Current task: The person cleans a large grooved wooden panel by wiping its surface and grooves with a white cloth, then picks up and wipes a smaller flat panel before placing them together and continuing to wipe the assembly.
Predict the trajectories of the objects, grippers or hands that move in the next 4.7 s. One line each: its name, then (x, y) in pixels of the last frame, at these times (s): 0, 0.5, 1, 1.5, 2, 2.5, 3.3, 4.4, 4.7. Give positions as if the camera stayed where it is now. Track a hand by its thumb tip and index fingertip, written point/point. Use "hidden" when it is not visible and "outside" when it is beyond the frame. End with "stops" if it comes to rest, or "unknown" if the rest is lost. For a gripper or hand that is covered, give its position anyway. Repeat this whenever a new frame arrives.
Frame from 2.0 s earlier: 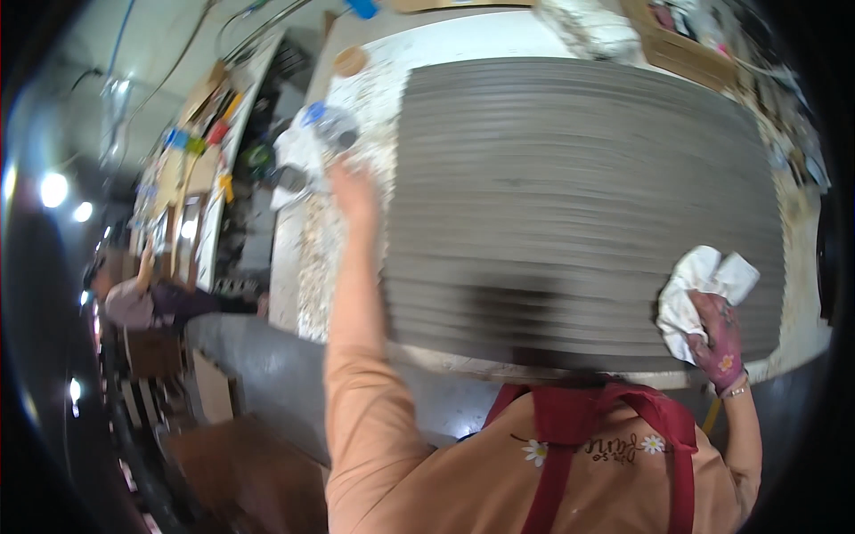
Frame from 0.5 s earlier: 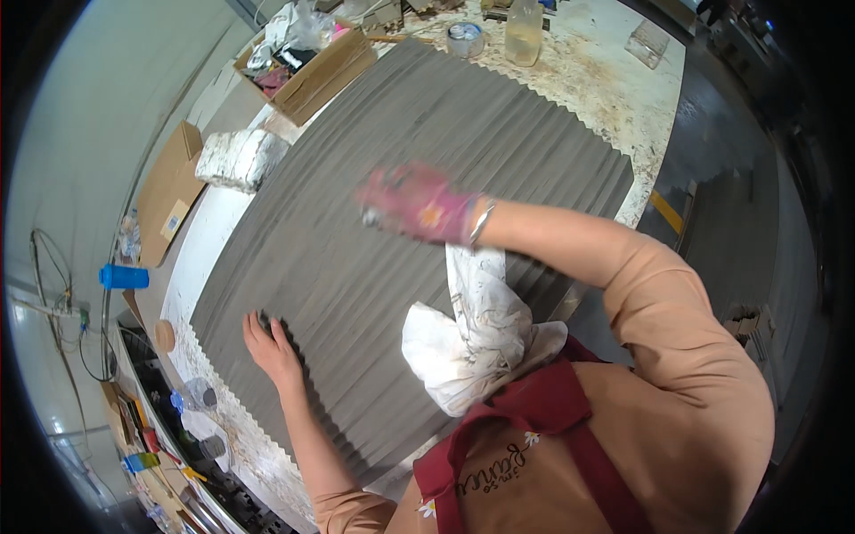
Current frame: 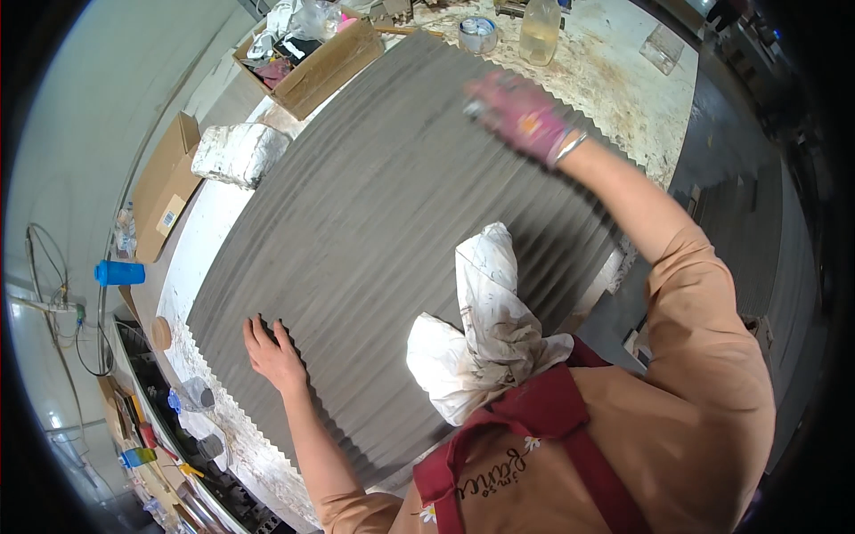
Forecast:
small gray sanding block: (476, 105) (497, 93) (546, 61) (517, 73) (339, 242) (460, 74) (384, 165) (328, 193) (299, 323)
left hand: (276, 325)/(255, 318) (276, 323)/(257, 316) (272, 325)/(255, 318) (274, 329)/(256, 321) (275, 328)/(257, 319) (279, 327)/(258, 318) (291, 331)/(260, 321) (255, 350)/(223, 346) (296, 358)/(273, 340)
right hand: (483, 118)/(470, 91) (504, 103)/(498, 80) (529, 63)/(526, 53) (512, 83)/(508, 59) (366, 234)/(341, 226) (459, 81)/(455, 53) (390, 175)/(385, 150) (328, 191)/(328, 152) (300, 362)/(278, 299)

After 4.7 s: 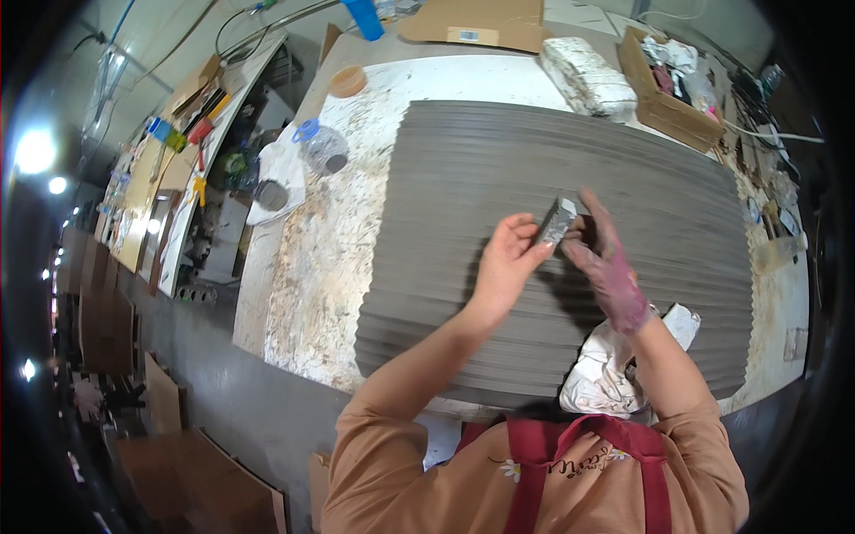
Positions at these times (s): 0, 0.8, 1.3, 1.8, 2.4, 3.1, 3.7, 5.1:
white wiping cloth: (612, 368) (649, 234) (612, 180) (698, 201) (633, 171) (671, 169) (707, 186) (718, 236)
small gray sanding block: (556, 223) (315, 203) stops
left hand: (541, 240)/(517, 205) (363, 191)/(343, 173) (401, 195)/(381, 170) (397, 195)/(377, 172) (399, 194)/(379, 173) (399, 194)/(379, 174) (404, 193)/(385, 170) (295, 214)/(290, 215)
right hand: (575, 250)/(589, 197) (659, 222)/(671, 185) (609, 180)/(606, 160) (697, 192)/(701, 181) (632, 165)/(632, 161) (662, 163)/(663, 161) (699, 174)/(701, 173) (713, 238)/(720, 227)

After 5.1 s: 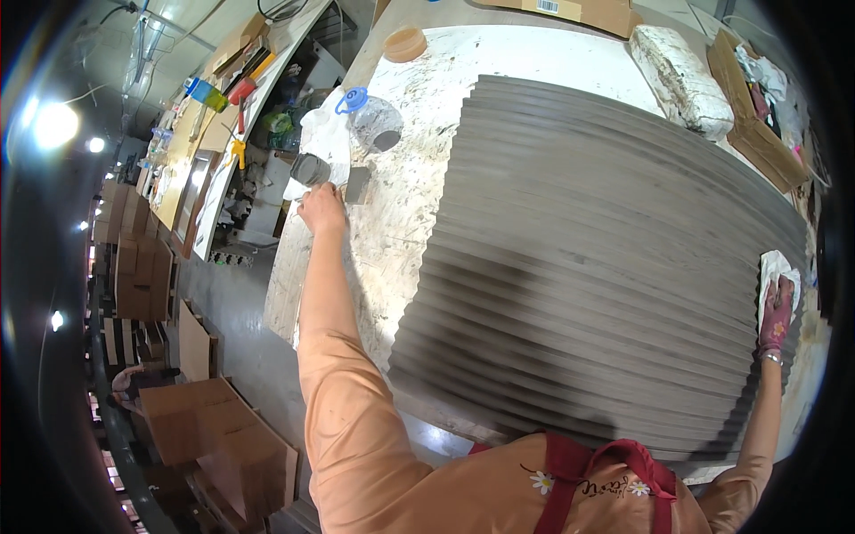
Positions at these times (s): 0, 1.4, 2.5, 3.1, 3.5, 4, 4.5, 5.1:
white wiping cloth: (778, 286) (779, 286) (772, 289) (774, 301) (774, 300) (773, 301) (778, 296) (746, 205)
thin white cotton swab: (302, 199) (299, 174) hidden (724, 179) (721, 179) (721, 179) (644, 123) (588, 133)
left hand: (337, 192)/(331, 193) (291, 172)/(290, 173) (378, 100)/(382, 102) (720, 172)/(711, 168) (719, 176)/(711, 172) (718, 177)/(710, 174) (633, 119)/(629, 133) (576, 127)/(572, 145)
right hand: (773, 289)/(782, 278) (776, 288)/(784, 277) (764, 284)/(770, 277) (774, 299)/(778, 291) (773, 298)/(776, 291) (772, 298)/(777, 291) (780, 284)/(783, 277) (730, 191)/(734, 180)

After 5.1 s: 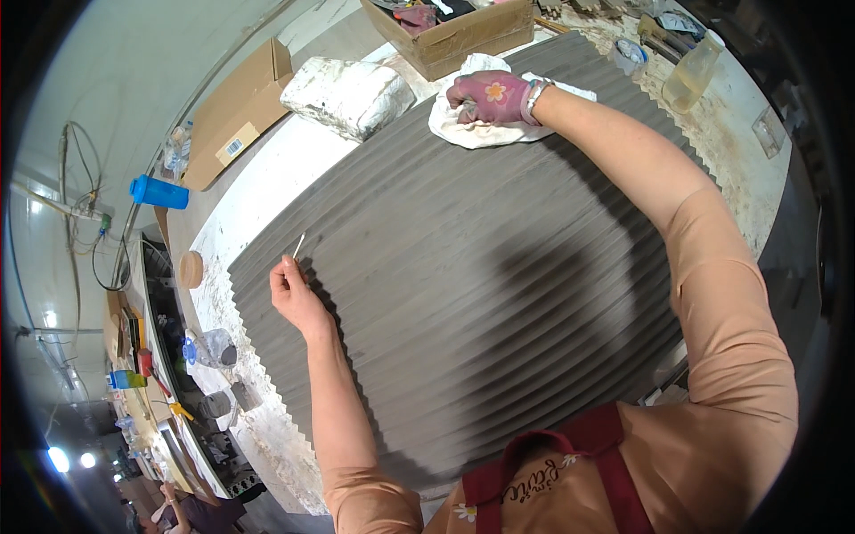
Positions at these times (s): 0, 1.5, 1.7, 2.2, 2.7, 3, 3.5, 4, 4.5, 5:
white wiping cloth: (489, 109) (459, 113) (467, 103) (476, 99) (555, 63) (495, 115) (522, 101) (628, 70) (582, 145) (596, 131)
thin white cotton swab: (298, 247) (306, 241) (303, 247) (308, 244) (307, 244) (307, 245) (309, 242) (306, 247) (266, 268) (242, 411)
left hand: (284, 258)/(298, 268) (292, 252)/(305, 261) (292, 253)/(305, 263) (295, 250)/(306, 260) (296, 249)/(307, 258) (297, 250)/(308, 258) (295, 252)/(304, 261) (294, 254)/(305, 265) (256, 283)/(268, 285) (241, 416)/(249, 417)
right hand: (459, 122)/(456, 106) (442, 125)/(433, 122) (464, 114)/(452, 109) (468, 122)/(459, 122) (526, 72)/(527, 75) (479, 120)/(465, 116) (510, 84)/(493, 71) (623, 52)/(618, 47) (574, 146)/(559, 129) (586, 132)/(574, 110)

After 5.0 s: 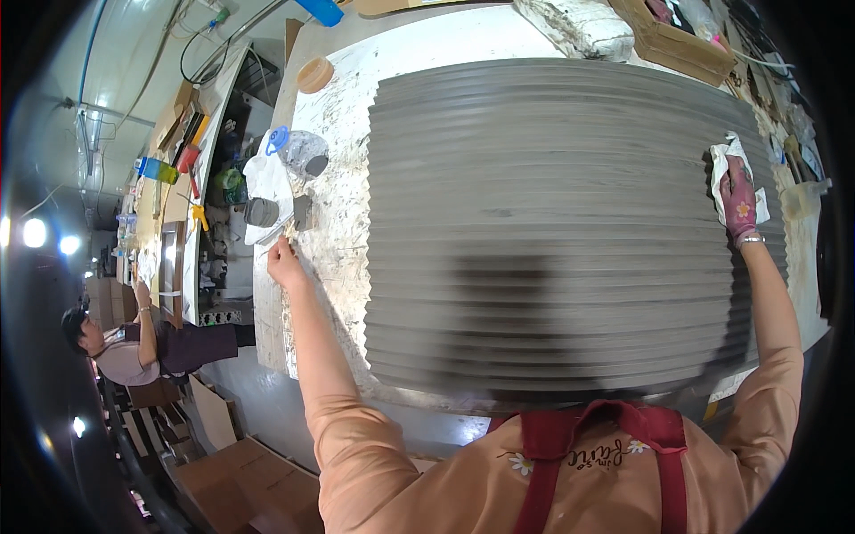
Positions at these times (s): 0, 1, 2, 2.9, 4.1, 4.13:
white wiping cloth: (733, 180) (735, 184) (550, 163) (390, 76) (353, 164) (369, 160)
left hand: (279, 238)/(286, 243) (309, 159)/(309, 153) (544, 184)/(529, 159) (408, 70)/(392, 65) (356, 179)/(330, 164) (383, 188)/(348, 167)
right hand: (726, 175)/(727, 155) (728, 178)/(728, 158) (695, 142)/(690, 114) (686, 153)/(688, 124) (680, 142)/(683, 115) (681, 142)/(684, 115)

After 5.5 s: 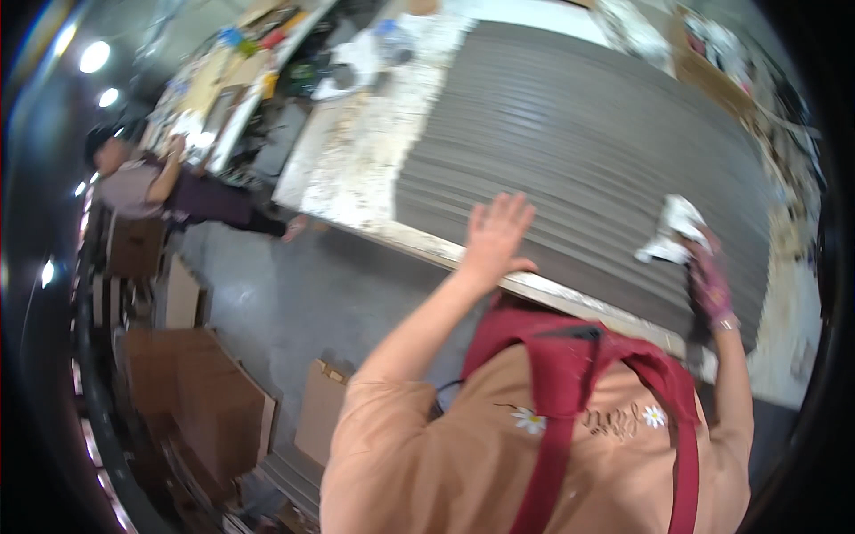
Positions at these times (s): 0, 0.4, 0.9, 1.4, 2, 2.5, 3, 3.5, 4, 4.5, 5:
white wiping cloth: (675, 230) (521, 145) (428, 197) (469, 181) (378, 174) (389, 113) (413, 189) (684, 309) (726, 282) (470, 169) (427, 159)
left hand: (530, 271)/(529, 207) (550, 269)/(558, 239) (547, 271)/(561, 250) (441, 226)/(398, 191) (445, 227)/(411, 193) (440, 229)/(404, 192) (408, 213)/(406, 203) (395, 221)/(379, 186) (407, 218)/(386, 186) (429, 231)/(405, 187) (415, 228)/(398, 198)
right hand: (696, 266)/(690, 245) (556, 183)/(549, 149) (446, 206)/(425, 193) (490, 188)/(493, 166) (403, 182)/(398, 162) (408, 116)/(420, 96) (419, 195)/(425, 189) (694, 317)/(698, 300) (727, 320)/(734, 290) (460, 197)/(461, 184) (404, 177)/(414, 173)

